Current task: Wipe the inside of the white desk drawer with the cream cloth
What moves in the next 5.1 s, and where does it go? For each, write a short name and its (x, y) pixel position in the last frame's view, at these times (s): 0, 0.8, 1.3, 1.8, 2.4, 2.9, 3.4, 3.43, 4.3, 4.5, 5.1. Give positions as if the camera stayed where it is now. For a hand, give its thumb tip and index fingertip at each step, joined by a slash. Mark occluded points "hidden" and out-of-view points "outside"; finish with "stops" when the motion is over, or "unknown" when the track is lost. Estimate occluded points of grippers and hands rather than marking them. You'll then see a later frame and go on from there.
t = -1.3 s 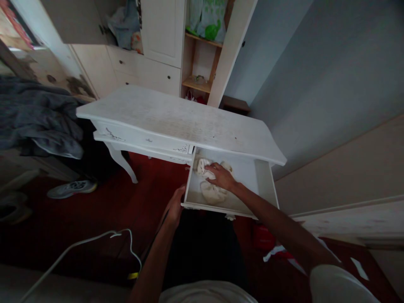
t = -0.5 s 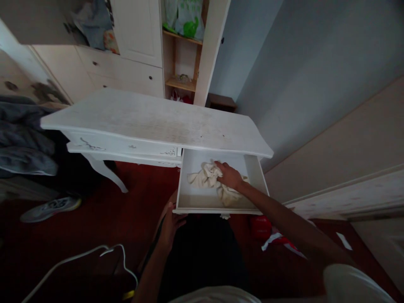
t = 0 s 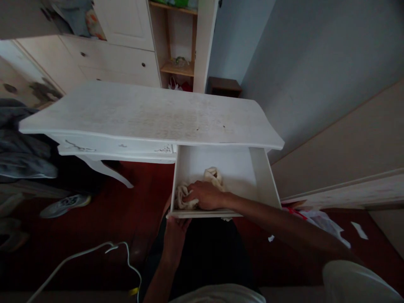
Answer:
cream cloth: (197, 189) (246, 186) (188, 192) (216, 200) (254, 189) (234, 162) (219, 157) (218, 157) (187, 195) (203, 197) (245, 180)
left hand: (169, 212)/(176, 207) (171, 211)/(175, 211) (173, 214)/(177, 213) (176, 216)/(178, 221) (173, 212)/(179, 213) (174, 211)/(177, 213) (174, 212)/(175, 213) (174, 212)/(175, 213) (174, 213)/(175, 215) (176, 214)/(175, 219) (175, 213)/(175, 213)
right hand: (197, 198)/(184, 200) (246, 182)/(244, 186) (194, 200)/(186, 194) (223, 217)/(216, 215) (276, 194)/(262, 183) (238, 165)/(232, 156) unknown

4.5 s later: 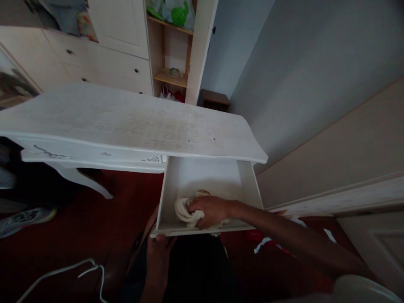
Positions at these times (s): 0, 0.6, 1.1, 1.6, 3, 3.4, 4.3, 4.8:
cream cloth: (191, 211) (233, 191) (221, 173) (195, 180) (227, 131) stops
white desk drawer: (209, 195) (209, 194) (210, 196) (213, 196) (210, 180) (210, 166) (208, 163) (208, 163)
left hand: (161, 231)/(159, 237) (160, 230)/(160, 229) (158, 230)/(158, 233) (178, 237)/(178, 232) (217, 199)/(215, 208) (212, 170)/(212, 179) (210, 160)/(211, 170) (174, 130)/(175, 134)
right hand: (198, 228)/(192, 220) (230, 178)/(234, 173) (205, 172)/(202, 169) (194, 169)/(191, 162) (229, 130)/(229, 126) (230, 129)/(230, 125) (231, 129)/(232, 126) (237, 131)/(239, 128)

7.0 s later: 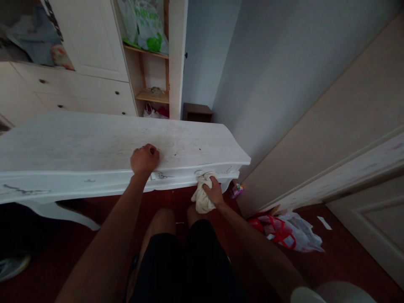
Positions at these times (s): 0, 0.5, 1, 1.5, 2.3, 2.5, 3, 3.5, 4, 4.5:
cream cloth: (205, 194) (158, 193) (172, 189) (202, 188) (205, 191) (177, 205) (164, 199) (187, 197) (223, 194) (247, 139)
right hand: (204, 185)/(205, 181) (163, 178)/(165, 175) (169, 186)/(164, 183) (207, 182)/(200, 175) (211, 180)/(212, 174) (181, 192)/(178, 181) (160, 192)/(155, 181) (187, 189)/(184, 179) (225, 184)/(220, 177) (263, 125)/(262, 122)

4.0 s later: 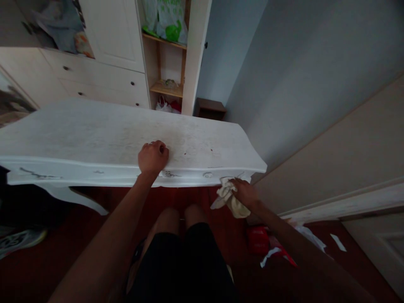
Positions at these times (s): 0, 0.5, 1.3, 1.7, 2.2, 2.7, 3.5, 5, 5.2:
cream cloth: (231, 199) (268, 144) (224, 145) stops
right hand: (234, 190)/(230, 180) (291, 129)/(290, 126) (241, 132)/(245, 128) (251, 141)/(256, 140) (261, 136)/(258, 147) (258, 136)/(255, 146) stops

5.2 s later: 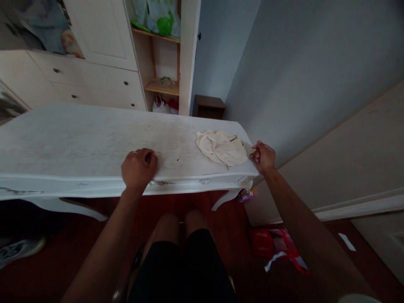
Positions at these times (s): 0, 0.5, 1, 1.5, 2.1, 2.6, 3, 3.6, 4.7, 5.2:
white desk drawer: (203, 182) (203, 182) (203, 182) (203, 182) (202, 183) (203, 194) (204, 213) (209, 230) hidden (210, 234)
left hand: (152, 155)/(153, 154) (152, 155)/(154, 154) (152, 155)/(154, 154) (153, 157)/(155, 155) (155, 157)/(157, 156) (154, 157)/(156, 155) (154, 156)/(155, 155) (154, 155)/(154, 154) (204, 131)/(191, 126) (225, 155)/(226, 144)
right hand: (256, 139)/(254, 148) (256, 140)/(254, 149) (277, 148)/(268, 158) (215, 197)/(211, 199) (206, 178)/(205, 183) (209, 198)/(207, 203) (213, 234)/(208, 241) (226, 271)/(218, 278) unknown

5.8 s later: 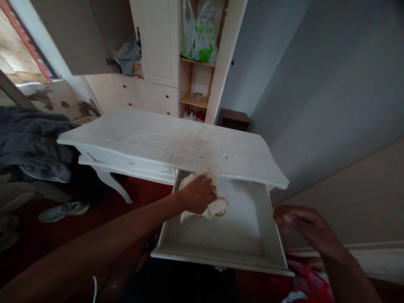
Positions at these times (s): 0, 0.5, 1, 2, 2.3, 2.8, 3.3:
cream cloth: (205, 199) (204, 189) (228, 190) (245, 234) (221, 232) (189, 223) (194, 185)
left hand: (206, 205)/(209, 199) (202, 185)/(206, 179) (225, 185)/(227, 176) (249, 245)/(250, 245) (219, 238)/(224, 237) (185, 219)/(193, 219) (199, 188)/(200, 191)
right hand: (283, 217)/(282, 229) (249, 160)/(250, 164) stops

